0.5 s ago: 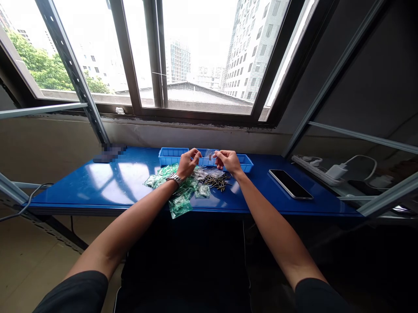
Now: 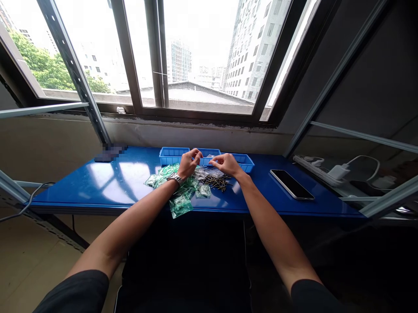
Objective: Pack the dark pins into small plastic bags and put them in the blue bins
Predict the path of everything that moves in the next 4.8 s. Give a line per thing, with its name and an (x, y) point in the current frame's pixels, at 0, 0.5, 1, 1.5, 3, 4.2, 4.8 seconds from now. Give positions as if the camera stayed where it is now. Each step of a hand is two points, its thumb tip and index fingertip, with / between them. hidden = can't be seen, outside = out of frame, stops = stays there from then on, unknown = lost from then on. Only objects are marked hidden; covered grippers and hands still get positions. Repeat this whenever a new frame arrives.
small clear plastic bag: hidden hidden (209, 162) (208, 160) (207, 158) (206, 154) (205, 154)
right hand: (209, 162)/(210, 165) (209, 174)/(209, 175) (209, 162)/(211, 164) (210, 158)/(212, 161) (209, 157)/(210, 160) (210, 157)/(207, 151) (209, 156)/(207, 154)

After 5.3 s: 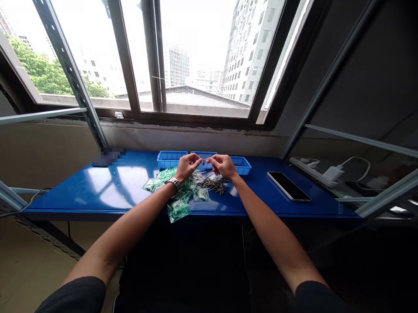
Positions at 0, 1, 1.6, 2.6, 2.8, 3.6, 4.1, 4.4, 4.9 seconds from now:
right hand: (208, 158)/(207, 164) (206, 160)/(206, 165) (208, 159)/(207, 162) (210, 159)/(209, 164) (208, 158)/(206, 162) (206, 160)/(205, 163) (206, 160)/(203, 155) (207, 159)/(204, 153) (206, 159)/(204, 160)

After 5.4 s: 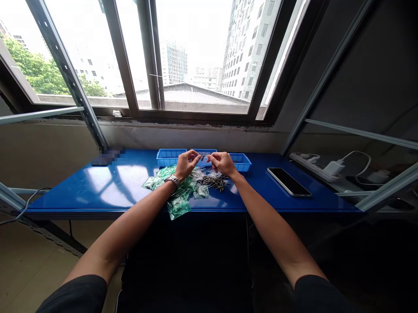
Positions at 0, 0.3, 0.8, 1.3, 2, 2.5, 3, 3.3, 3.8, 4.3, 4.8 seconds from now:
right hand: (206, 156)/(208, 164) (206, 155)/(206, 161) (207, 156)/(204, 153) (205, 157)/(206, 164) (207, 162)/(209, 166) (210, 169)/(212, 172) (208, 172)/(211, 173) (210, 160)/(212, 162) (212, 149)/(213, 153) (208, 153)/(210, 157) (207, 155)/(206, 158)

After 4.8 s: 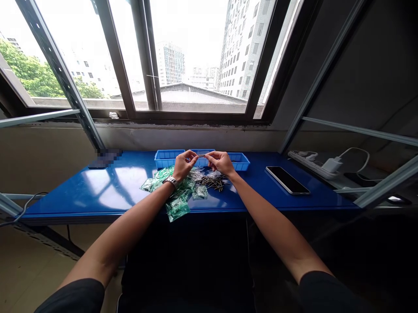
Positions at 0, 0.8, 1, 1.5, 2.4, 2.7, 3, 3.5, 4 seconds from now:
right hand: (205, 155)/(204, 158) (206, 155)/(203, 150) (205, 154)/(203, 154) (205, 155)/(206, 163) (205, 155)/(203, 151) (205, 155)/(205, 163) (209, 150)/(207, 155) (203, 166)/(201, 166) (202, 168)/(202, 168)

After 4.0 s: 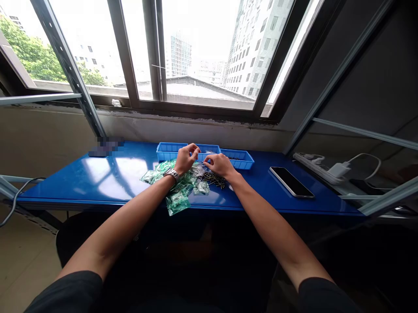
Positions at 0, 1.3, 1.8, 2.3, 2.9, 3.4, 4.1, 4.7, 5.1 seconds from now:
right hand: (205, 163)/(205, 164) (206, 153)/(207, 156) (207, 152)/(208, 155) (209, 151)/(208, 148) (208, 150)/(208, 155) (207, 151)/(206, 155) (209, 151)/(206, 149) (212, 148)/(210, 149) (192, 175)/(191, 175)

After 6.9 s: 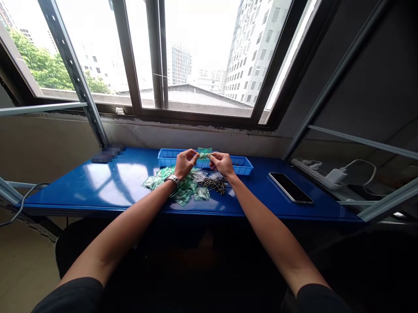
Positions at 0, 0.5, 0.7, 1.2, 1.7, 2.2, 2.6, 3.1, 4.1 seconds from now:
green plastic bag: (204, 154) (203, 153) (204, 153) (203, 153) (205, 154) (204, 154) (204, 153) (187, 146) hidden
left hand: (201, 154)/(199, 158) (197, 154)/(201, 150) (197, 154)/(201, 151) (200, 152)/(200, 153) (202, 154)/(198, 160) (200, 153)/(200, 155) (201, 155)/(200, 152) (182, 141)/(182, 148) (178, 145)/(180, 142)
right hand: (206, 155)/(206, 158) (207, 156)/(205, 148) (207, 156)/(205, 148) (207, 154)/(205, 154) (208, 152)/(210, 163) (207, 153)/(205, 153) (208, 154)/(205, 153) (210, 151)/(207, 161) (206, 158)/(206, 165)

